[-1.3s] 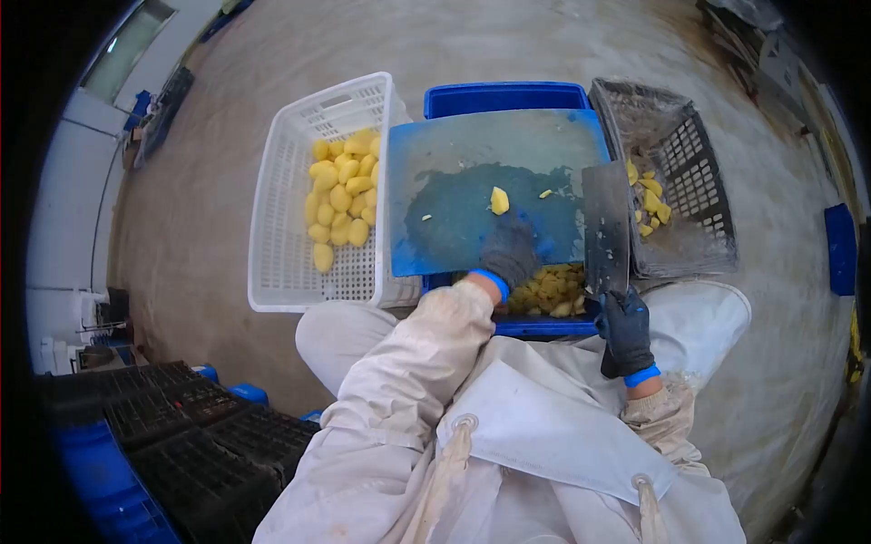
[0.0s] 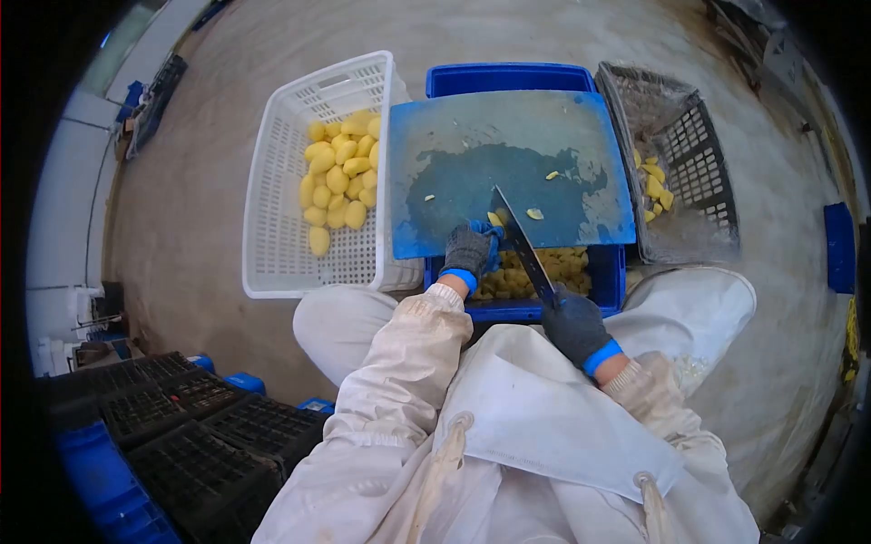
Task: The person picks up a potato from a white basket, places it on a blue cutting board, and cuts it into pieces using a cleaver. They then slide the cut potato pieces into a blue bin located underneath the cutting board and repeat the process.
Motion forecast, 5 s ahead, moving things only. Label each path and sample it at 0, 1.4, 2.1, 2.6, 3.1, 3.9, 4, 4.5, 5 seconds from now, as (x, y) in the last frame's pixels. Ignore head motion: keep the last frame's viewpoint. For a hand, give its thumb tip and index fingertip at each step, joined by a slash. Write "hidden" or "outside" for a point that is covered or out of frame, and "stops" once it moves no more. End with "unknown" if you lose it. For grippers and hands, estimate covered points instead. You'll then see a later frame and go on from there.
steel cleaver: (523, 245) (588, 234) (531, 274) (582, 190) (578, 197) (553, 209) (551, 206) (544, 212) (534, 191)
small potato chunk: (495, 219) (522, 225) hidden hidden hidden hidden hidden hidden hidden
peeled potato: hidden hidden (366, 235) (399, 217) (359, 175) (517, 200) stops
left hand: (502, 232)/(494, 241) (521, 232)/(518, 203) (476, 265)/(476, 261) (389, 196)/(385, 203) (341, 171)/(355, 158) (516, 189)/(504, 169) (512, 184)/(505, 171) stops
right hand: (546, 302)/(553, 300) (598, 302)/(600, 298) (613, 270)/(589, 259) (606, 240)/(605, 240) (598, 246)/(596, 244) (558, 280)/(561, 268) (558, 282)/(560, 269) (553, 286)/(560, 276) (544, 258)/(555, 252)

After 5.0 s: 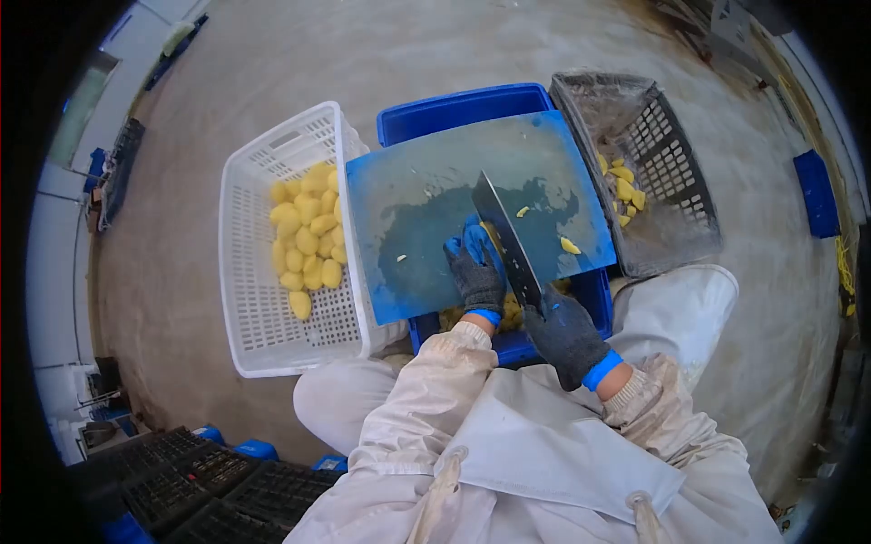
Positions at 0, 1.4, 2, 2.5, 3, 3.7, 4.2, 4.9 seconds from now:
steel cleaver: (506, 241) (547, 268) (454, 284) (433, 277) (511, 270) (608, 255) (561, 262) (523, 254)
peeled potato: (490, 238) (412, 278) (431, 268) (432, 275) (437, 279) hidden hidden (426, 285)
left hand: (481, 235)/(473, 223) (404, 288)/(386, 266) (419, 286)/(408, 270) (419, 285)/(402, 272) (439, 287)/(421, 267) (469, 223)/(460, 203) (508, 227)/(487, 211) (499, 250)/(482, 233)
right hand: (527, 309)/(537, 299) (567, 336)/(567, 324) (504, 336)/(507, 322) (498, 307)/(499, 299) (548, 335)/(549, 319) (600, 306)/(600, 302) (591, 323)/(593, 314) (565, 313)/(569, 302)

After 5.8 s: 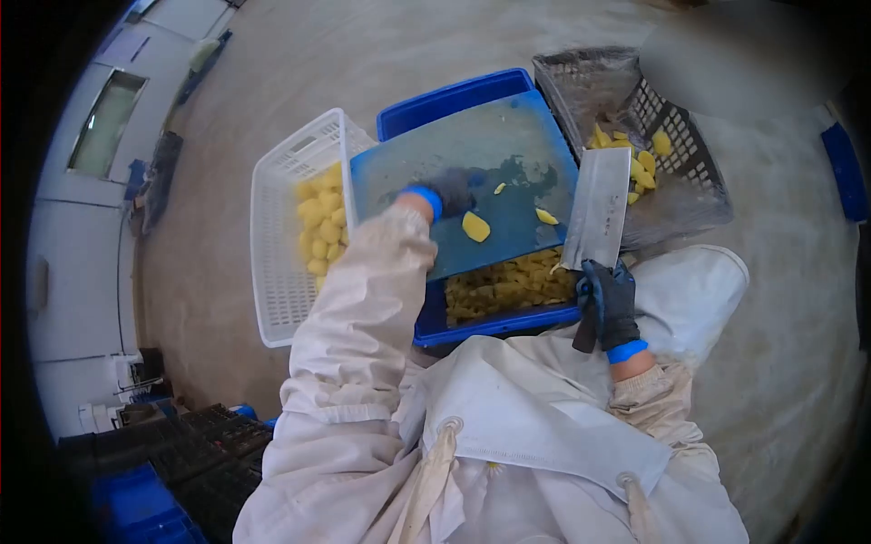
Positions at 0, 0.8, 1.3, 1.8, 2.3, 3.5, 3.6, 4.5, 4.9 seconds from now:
steel cleaver: (597, 209) (535, 225) (501, 238) (507, 204) (504, 250) (481, 284) (492, 263) (452, 242) (466, 235)
peeled potato: (411, 260) (411, 260) (411, 260) (411, 260) (411, 260) (421, 256) (429, 243) (429, 235) (441, 225)
left hand: (476, 199)/(485, 180) (458, 237)/(460, 217) (467, 244)/(458, 229) (470, 241)/(470, 217) (479, 242)/(472, 226) (423, 276)/(409, 244) (430, 262)/(417, 232) (420, 235)/(406, 224) (432, 237)/(418, 219)
right hand: (586, 261)/(588, 257) (556, 285)/(560, 277) (565, 267)/(565, 258) (553, 259)/(554, 256) (527, 311)/(537, 307) (533, 335)/(531, 316) (533, 323)/(536, 309) (487, 297)/(495, 287) (498, 289)/(504, 276)

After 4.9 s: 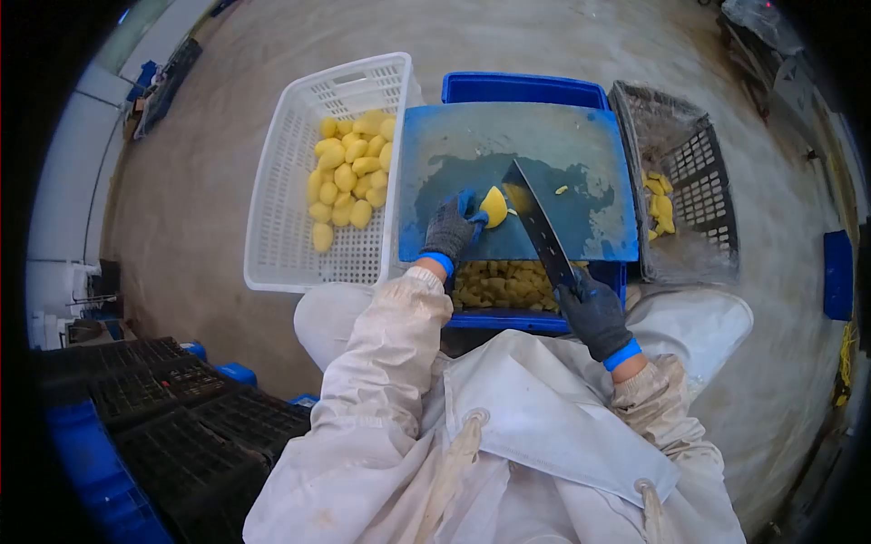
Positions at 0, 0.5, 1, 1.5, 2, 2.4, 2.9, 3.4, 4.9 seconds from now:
steel cleaver: (539, 226) (526, 222) (516, 218) (512, 231) (512, 234) (513, 231) (569, 236) (574, 241) (547, 245)
peeled potato: (493, 207) (492, 210) (492, 209) (494, 207) (494, 207) (497, 206) (509, 212) stops
left hand: (485, 216)/(474, 192) (484, 218)/(474, 210) (482, 218)/(473, 212) (485, 217)/(476, 211) (481, 219)/(475, 211) (484, 218)/(475, 206) (500, 228)/(502, 197) (499, 235)/(490, 217) (511, 228)/(499, 201)
right hand: (559, 288)/(565, 277) (555, 283)/(561, 270) (545, 274)/(553, 271) (546, 288)/(554, 280) (543, 296)/(551, 289) (545, 288)/(549, 285) (579, 302)/(580, 299) (583, 305)/(588, 304) (568, 308)/(575, 303)

